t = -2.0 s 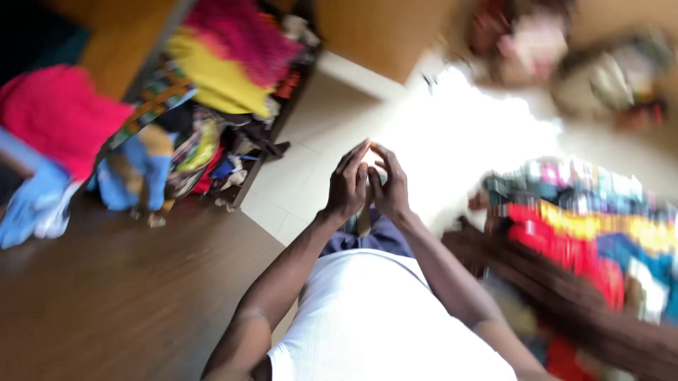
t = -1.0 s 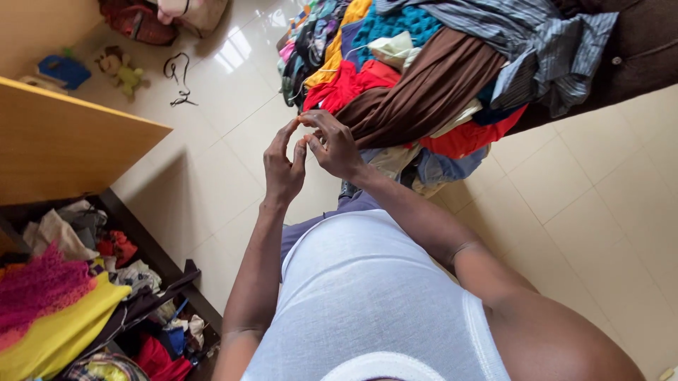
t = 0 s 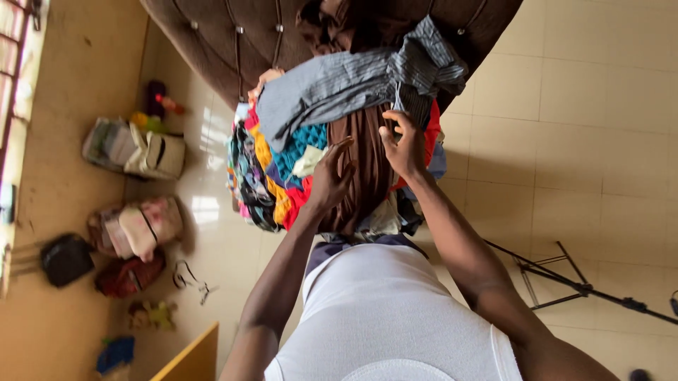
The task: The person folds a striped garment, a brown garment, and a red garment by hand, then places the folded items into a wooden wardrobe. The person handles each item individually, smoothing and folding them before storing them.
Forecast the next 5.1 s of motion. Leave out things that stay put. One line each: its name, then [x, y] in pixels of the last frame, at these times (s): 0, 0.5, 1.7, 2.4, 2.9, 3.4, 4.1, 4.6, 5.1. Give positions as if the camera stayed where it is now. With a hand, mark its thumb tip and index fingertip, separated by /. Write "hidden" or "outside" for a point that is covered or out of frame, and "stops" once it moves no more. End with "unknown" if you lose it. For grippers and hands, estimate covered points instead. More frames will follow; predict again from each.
blue-gray striped shirt: [358, 83] [356, 63] [396, 20] [287, 150] [253, 258] [226, 308] [245, 293] [228, 277] [241, 256]
left hand: [354, 163]/[351, 140] [363, 102]/[362, 70] [378, 57]/[370, 28] [247, 156]/[250, 143] [253, 259]/[253, 258] [247, 280]/[241, 267] [211, 303]/[205, 285] [226, 285]/[230, 296] [229, 276]/[231, 274]
right hand: [381, 124]/[386, 113] [384, 98]/[388, 84] [394, 50]/[394, 45] [308, 121]/[289, 111] [241, 210]/[228, 203] [243, 276]/[215, 262] [279, 235]/[287, 227] [262, 215]/[247, 217] [265, 216]/[260, 209]

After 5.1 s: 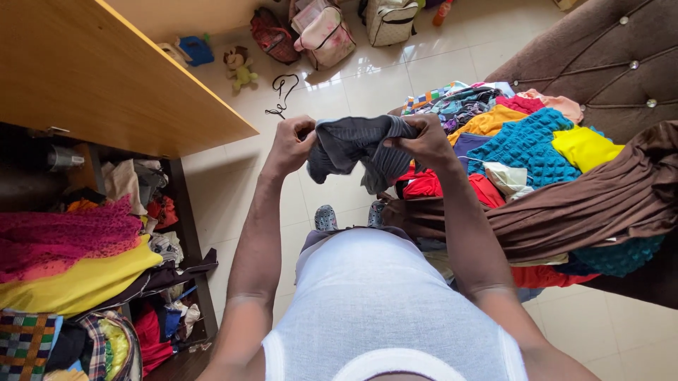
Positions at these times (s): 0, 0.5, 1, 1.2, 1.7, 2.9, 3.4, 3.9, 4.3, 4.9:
blue-gray striped shirt: [358, 144] [360, 161] [354, 133] [355, 130] [356, 123] [365, 161] [361, 160] [365, 161] [372, 156] [372, 170]
left hand: [317, 129]/[318, 130] [348, 149]/[341, 156] [354, 128]/[351, 134] [353, 132]/[352, 128] [355, 143]/[358, 127] [351, 132]/[351, 137] [366, 151]/[367, 144] [342, 148]/[338, 142] [351, 153]/[353, 146] [354, 164]/[357, 119]
right hand: [385, 144]/[389, 138] [391, 144]/[393, 141] [356, 136]/[356, 128] [359, 136]/[358, 122] [366, 136]/[356, 125] [374, 129]/[386, 97] [370, 166]/[362, 129] [389, 146]/[385, 135] [395, 149]/[396, 137] [403, 162]/[408, 154]

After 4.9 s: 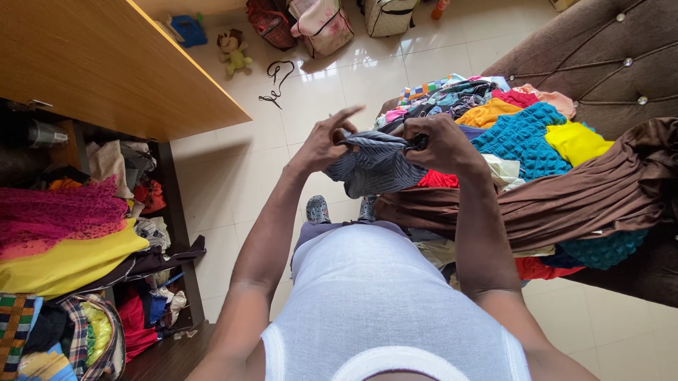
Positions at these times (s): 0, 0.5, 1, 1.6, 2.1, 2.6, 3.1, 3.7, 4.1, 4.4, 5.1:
blue-gray striped shirt: [373, 161] [380, 143] [379, 143] [369, 137] [365, 137] [369, 142] [365, 128] [366, 132] [374, 138] [373, 142] [361, 152]
left hand: [354, 154]/[359, 108] [351, 123]/[353, 117] [358, 118]/[342, 131] [358, 113]/[370, 128] [368, 154]/[371, 138] [344, 132]/[356, 121] [336, 114]/[344, 118] [344, 129]/[350, 111] [355, 155]/[361, 122] [345, 139]/[350, 127] [339, 134]/[342, 122]
right hand: [405, 154]/[410, 146] [424, 133]/[425, 118] [418, 134]/[419, 129] [371, 130]/[379, 130] [397, 102]/[381, 96] [399, 136]/[388, 132] [392, 121]/[388, 114] [398, 126]/[416, 99] [401, 124]/[402, 110] [399, 123]/[398, 112] [384, 141]/[386, 133]

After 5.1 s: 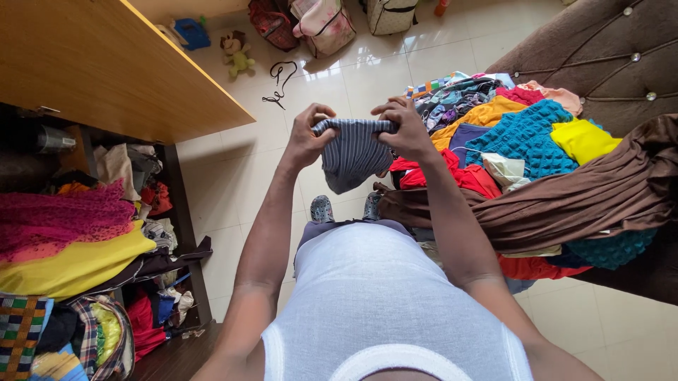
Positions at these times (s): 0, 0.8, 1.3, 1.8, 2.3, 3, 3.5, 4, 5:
blue-gray striped shirt: [355, 148] [366, 139] [356, 139] [359, 126] [342, 132] [350, 106] [347, 118] [372, 136] [370, 135]
left hand: [332, 132]/[334, 120] [348, 145]/[346, 136] [335, 122]/[338, 123] [337, 119]/[333, 123] [327, 115]/[328, 115] [344, 128]/[338, 125] [327, 116]/[326, 120] [344, 140]/[341, 131] [358, 140]/[356, 129]
right hand: [377, 136]/[379, 128] [390, 119]/[393, 116] [379, 134]/[381, 109] [378, 128]/[381, 109] [380, 126]/[389, 114] [366, 117]/[360, 117] [381, 114]/[379, 126] [413, 136]/[383, 117] [391, 118]/[393, 103]

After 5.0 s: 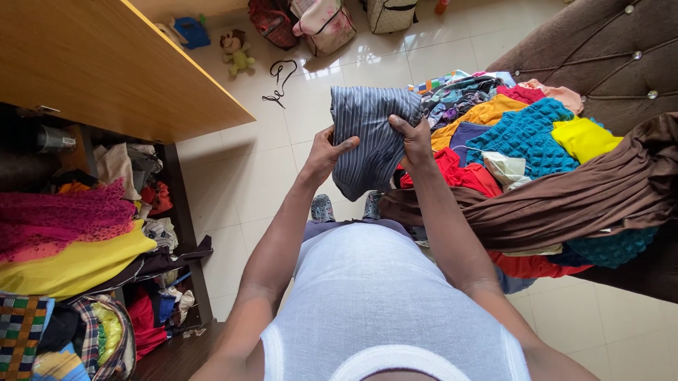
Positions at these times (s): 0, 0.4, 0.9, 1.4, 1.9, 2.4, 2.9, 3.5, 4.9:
blue-gray striped shirt: [371, 135] [366, 136] [369, 129] [368, 138] [361, 165] [350, 167] [348, 171] [349, 171] [335, 166]
left hand: [358, 140]/[357, 129] [356, 139]/[352, 132] [357, 156]/[344, 98] [345, 146]/[332, 89] [334, 150]/[350, 107] [334, 116]/[342, 125] [334, 113]/[329, 137] [329, 112]/[333, 130] [309, 106]/[315, 130]
right hand: [392, 118]/[394, 104] [390, 118]/[385, 112] [390, 117]/[383, 114] [391, 119]/[402, 101] [400, 137]/[373, 128] [375, 145]/[361, 130] [371, 139]/[357, 133] [360, 131]/[342, 137] [329, 179]/[330, 143]

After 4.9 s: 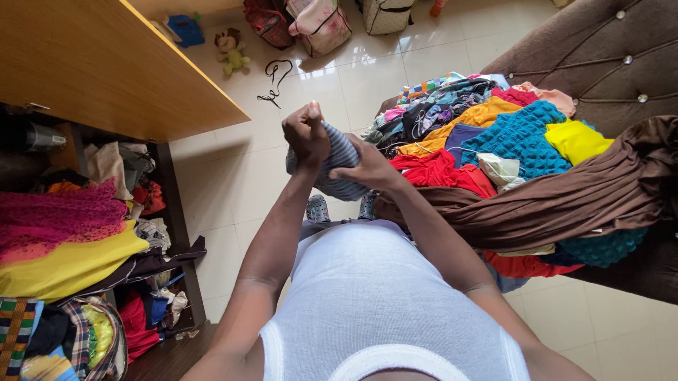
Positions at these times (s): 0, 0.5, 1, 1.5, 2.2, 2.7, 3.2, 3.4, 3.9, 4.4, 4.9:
blue-gray striped shirt: [337, 164] [349, 166] [355, 148] [363, 138] [359, 137] [353, 129] [351, 122] [356, 127] [358, 135] [354, 143] [345, 140]
left hand: [314, 103]/[318, 127] [361, 138]/[348, 118] [342, 106]/[320, 112] [342, 122]/[341, 120] [340, 117]/[331, 111] [331, 111]/[328, 105] [324, 111]/[321, 104] [328, 115]/[328, 109] [338, 117]/[331, 111] [331, 116]/[322, 91] [329, 113]/[318, 102]
right hand: [331, 177]/[333, 141] [365, 152]/[358, 150] [396, 133]/[375, 112] [399, 115]/[392, 108] [387, 125]/[389, 102] [373, 146]/[374, 124] [380, 140]/[384, 112] [383, 137]/[376, 121] [383, 120]/[379, 120] [382, 124]/[394, 92] [381, 130]/[376, 119]

